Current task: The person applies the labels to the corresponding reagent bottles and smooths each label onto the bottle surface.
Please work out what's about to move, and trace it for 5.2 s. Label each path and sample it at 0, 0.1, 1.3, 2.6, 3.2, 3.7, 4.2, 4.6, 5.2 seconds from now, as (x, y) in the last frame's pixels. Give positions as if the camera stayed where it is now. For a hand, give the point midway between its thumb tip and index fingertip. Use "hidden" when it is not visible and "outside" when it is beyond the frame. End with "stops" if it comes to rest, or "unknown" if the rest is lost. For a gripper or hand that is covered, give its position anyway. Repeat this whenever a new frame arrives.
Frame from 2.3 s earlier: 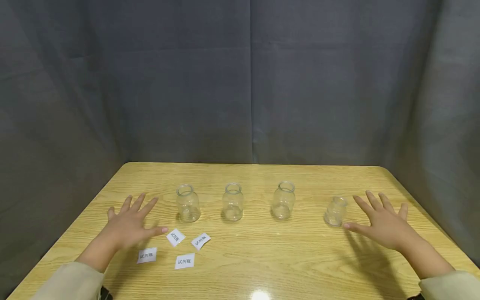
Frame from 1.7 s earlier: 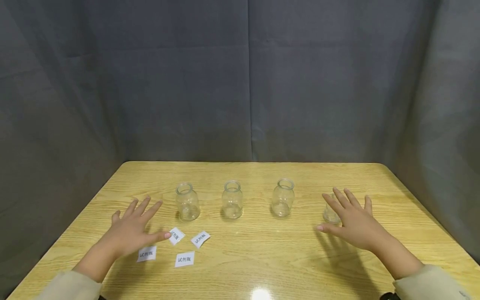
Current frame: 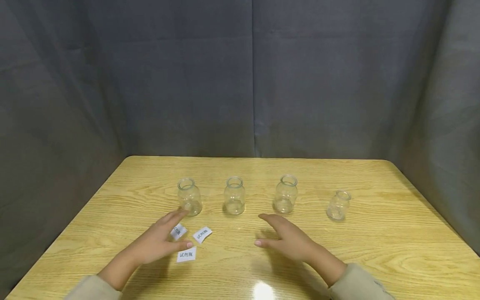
white printed label: (203, 234) (203, 234) (203, 234) (202, 235) (202, 234) (202, 230) (208, 229) (214, 227) (226, 219)
left hand: (194, 220) (195, 221) (203, 226) (204, 232) (204, 232) (206, 227) (213, 226) (218, 223) (225, 213)
right hand: (258, 222) (255, 222) (228, 222) (214, 222) (213, 221) (212, 221) (216, 221) (220, 218) (230, 210)

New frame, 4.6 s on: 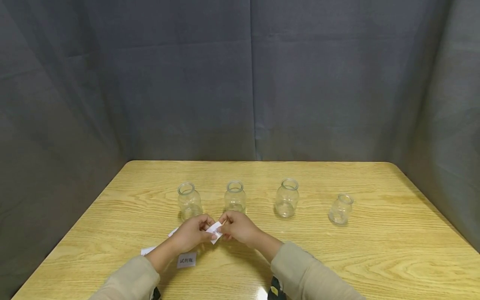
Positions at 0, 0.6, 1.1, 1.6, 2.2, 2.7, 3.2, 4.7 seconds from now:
white printed label: (215, 232) (226, 223) (233, 223) (240, 222) (244, 223) (245, 228) (247, 229) (243, 226)
left hand: (219, 228) (225, 218) (231, 217) (235, 216) (236, 218) (238, 223) stops
right hand: (221, 223) (231, 214) (236, 214) (243, 214) (247, 215) (248, 218) stops

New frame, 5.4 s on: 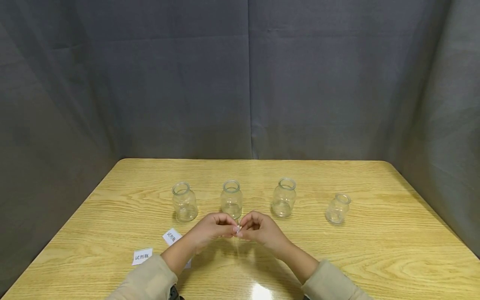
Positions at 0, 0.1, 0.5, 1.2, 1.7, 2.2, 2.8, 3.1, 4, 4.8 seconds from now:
blank label backing paper: hidden hidden hidden (236, 234) (236, 236) (235, 235) (236, 237) (237, 237) (233, 251) (244, 261)
left hand: (240, 224) (240, 224) (240, 225) (235, 225) (234, 225) (233, 225) (233, 229) (234, 229) (235, 238) (233, 230)
right hand: (240, 226) (240, 226) (241, 227) (244, 224) (244, 228) (245, 229) (248, 224) (251, 223) (248, 225) (240, 225)

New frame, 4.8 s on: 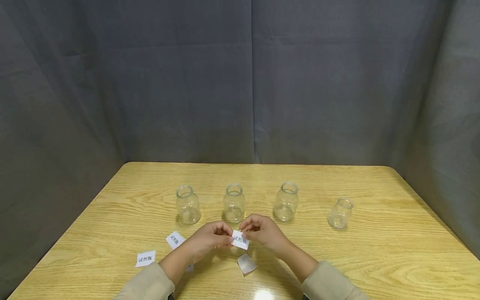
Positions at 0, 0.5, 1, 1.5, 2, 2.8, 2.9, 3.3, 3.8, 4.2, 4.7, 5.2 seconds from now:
white printed label: (240, 240) (232, 235) (225, 230) (214, 227) (205, 225) (194, 221) (193, 220) (189, 218) stops
left hand: (235, 233) (228, 229) (221, 226) (211, 223) (203, 222) (192, 219) (191, 219) (188, 216) stops
right hand: (242, 228) (239, 227) (233, 224) (223, 223) (216, 219) (204, 213) (203, 212) (199, 211) stops

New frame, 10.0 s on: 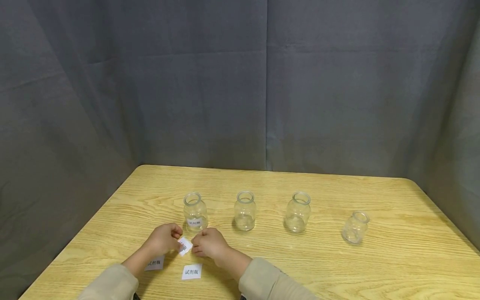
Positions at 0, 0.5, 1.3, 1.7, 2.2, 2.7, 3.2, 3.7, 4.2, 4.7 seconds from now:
white printed label: (184, 246) (185, 249) (190, 248) (198, 245) (212, 241) (224, 238) (233, 240) (238, 243) (241, 245) (241, 246)
left hand: (187, 236) (189, 238) (193, 234) (200, 231) (210, 229) (220, 228) (227, 231) (229, 235) (231, 237) (233, 239)
right hand: (196, 238) (196, 238) (201, 236) (205, 239) (215, 232) (225, 228) (233, 229) (238, 232) (240, 235) (241, 236)

